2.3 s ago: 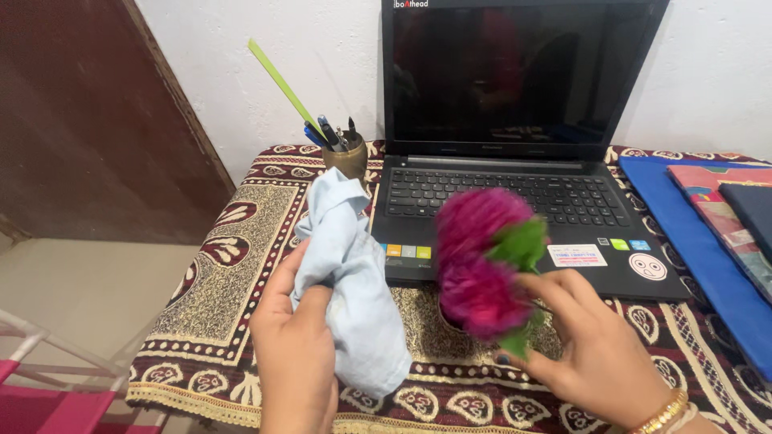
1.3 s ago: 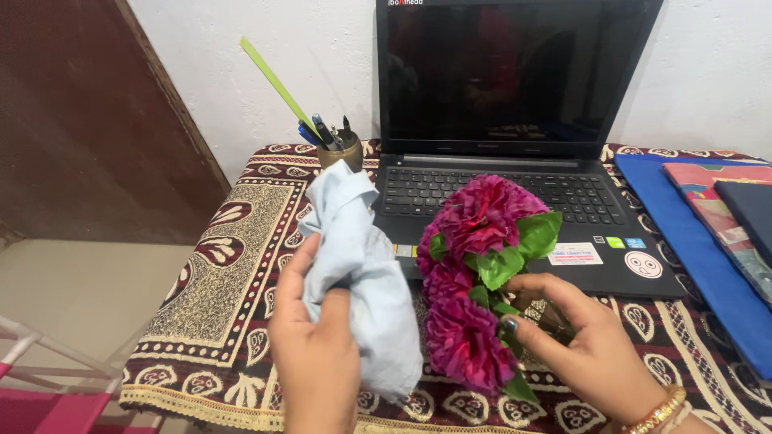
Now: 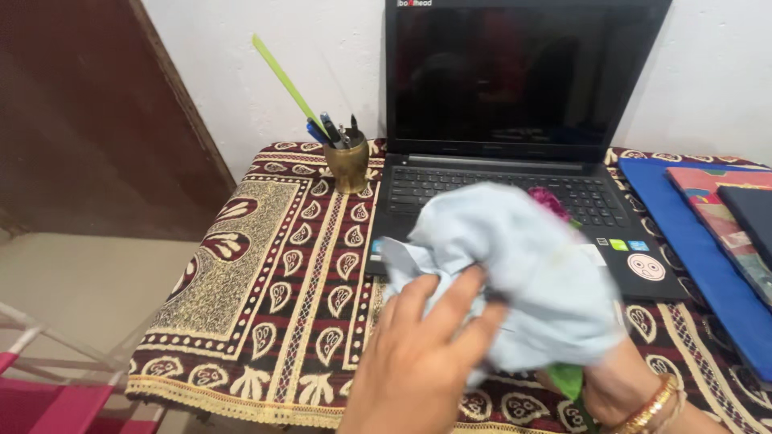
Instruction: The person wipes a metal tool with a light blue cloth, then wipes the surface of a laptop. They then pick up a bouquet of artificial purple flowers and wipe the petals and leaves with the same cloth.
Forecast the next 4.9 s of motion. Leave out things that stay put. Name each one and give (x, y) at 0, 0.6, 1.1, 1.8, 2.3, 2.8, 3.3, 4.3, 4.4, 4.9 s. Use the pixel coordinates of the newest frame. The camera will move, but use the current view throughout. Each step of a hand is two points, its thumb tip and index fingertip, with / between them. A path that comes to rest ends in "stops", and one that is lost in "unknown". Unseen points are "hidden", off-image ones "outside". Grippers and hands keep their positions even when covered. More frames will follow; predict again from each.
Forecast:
light blue cloth: (513, 271) (588, 334) (357, 272) (332, 302) (332, 302) (332, 302) (382, 276) (525, 342) (526, 355) (442, 344)
bouquet of artificial purple flowers: (549, 205) (496, 243) (487, 275) (487, 258) (464, 266) (462, 251) (516, 227) (589, 228) (618, 225) (621, 216)
left hand: (435, 335)/(460, 291) (523, 371)/(569, 329) (334, 282)/(324, 239) (472, 343)/(471, 327) (452, 316)/(452, 297) (412, 311)/(402, 277) (354, 293)/(352, 268) (512, 355)/(509, 330) (504, 377)/(508, 349) (425, 348)/(437, 336)
right hand: (558, 318)/(540, 320) (549, 313)/(527, 322) (542, 347)/(514, 314) (529, 312)/(498, 306) (498, 344)/(485, 313) (495, 338)/(481, 303) (521, 310)/(497, 292) (542, 300)/(528, 283) (561, 283)/(551, 272) (569, 282)/(558, 277)

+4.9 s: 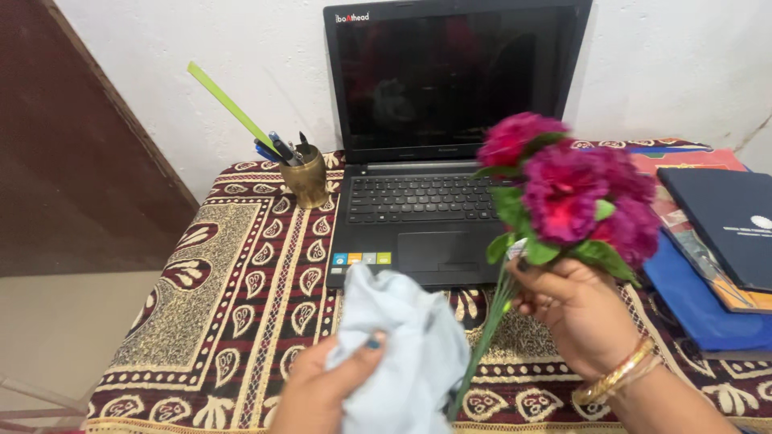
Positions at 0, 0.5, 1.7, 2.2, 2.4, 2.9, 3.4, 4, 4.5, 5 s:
light blue cloth: (401, 347) (431, 345) (449, 366) (409, 365) (438, 359) (415, 350) (333, 322) (398, 350) (338, 329) (422, 359)
bouquet of artificial purple flowers: (564, 205) (431, 233) (384, 226) (386, 209) (411, 198) (377, 218) (407, 204) (361, 229) (385, 208) (381, 218)
left hand: (385, 353)/(398, 340) (411, 323)/(408, 300) (432, 324)/(421, 306) (400, 331)/(410, 316) (431, 333)/(435, 314) (410, 310)/(408, 294) (303, 297)/(309, 277) (386, 302)/(383, 297) (315, 284)/(324, 277) (408, 311)/(418, 306)
right hand: (522, 273)/(512, 269) (477, 312)/(455, 300) (455, 339)/(448, 312) (467, 317)/(451, 301) (469, 316)/(450, 305) (461, 342)/(442, 325) (466, 318)/(446, 313) (455, 339)/(442, 338) (464, 329)/(450, 325) (455, 328)/(447, 329)

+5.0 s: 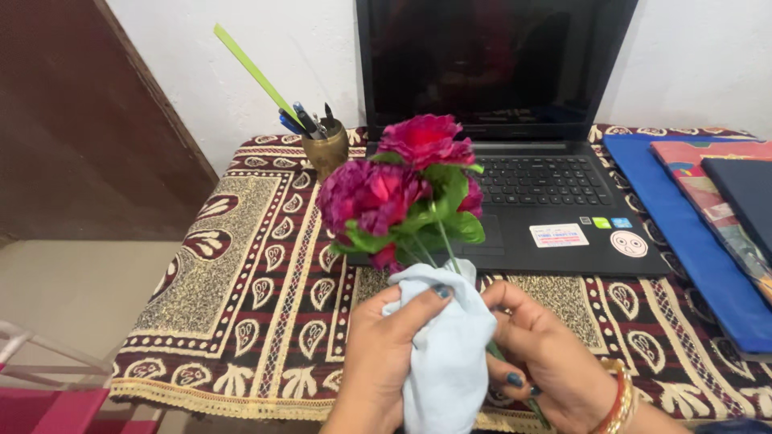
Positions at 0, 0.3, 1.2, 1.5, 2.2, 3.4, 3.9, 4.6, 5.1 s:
light blue cloth: (446, 344) (427, 339) (443, 353) (493, 334) (465, 308) (472, 366) stops
bouquet of artificial purple flowers: (408, 199) (405, 197) (436, 181) (428, 194) (410, 199) (388, 226) (391, 225) (431, 227) (409, 261)
left hand: (434, 295)/(443, 290) (410, 285)/(421, 278) (423, 329)/(404, 303) (468, 324)/(475, 269) (448, 325)/(461, 294) (417, 278)/(416, 273) (419, 280)/(418, 277) (441, 291)/(428, 267) (387, 286)/(412, 270)
right hand: (481, 314)/(472, 315) (480, 327)/(473, 322) (511, 306)/(494, 299) (506, 309)/(486, 291) (499, 303)/(478, 291) (468, 341)/(465, 306) (472, 336)/(469, 303) (472, 339)/(463, 308) (463, 360)/(459, 310)

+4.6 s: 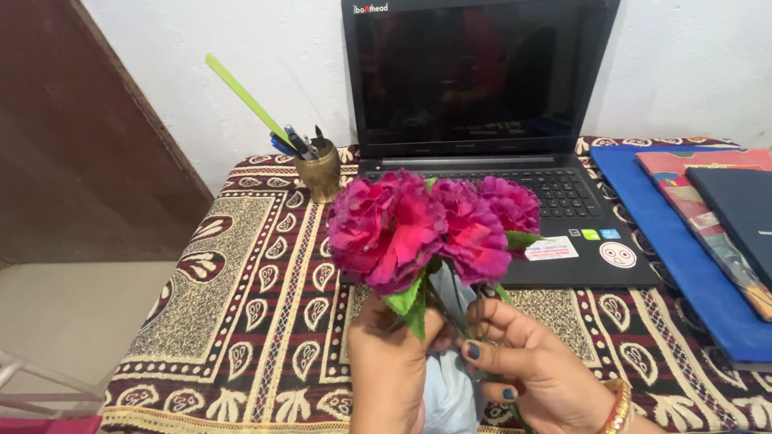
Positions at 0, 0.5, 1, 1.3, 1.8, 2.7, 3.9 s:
bouquet of artificial purple flowers: (428, 241) (408, 274) (391, 282) (406, 286) (370, 312) (443, 251) (182, 272)
left hand: (439, 304)/(426, 281) (386, 300)/(411, 283) (407, 315)/(405, 299) (411, 320)/(411, 301) (403, 324)/(402, 302) (401, 325)/(400, 296) (343, 286)/(349, 281)
right hand: (470, 352)/(462, 320) (462, 373)/(458, 322) (463, 378)/(454, 343) (457, 382)/(449, 313) (453, 402)/(432, 327) (479, 366)/(472, 295) (486, 314)/(474, 292)

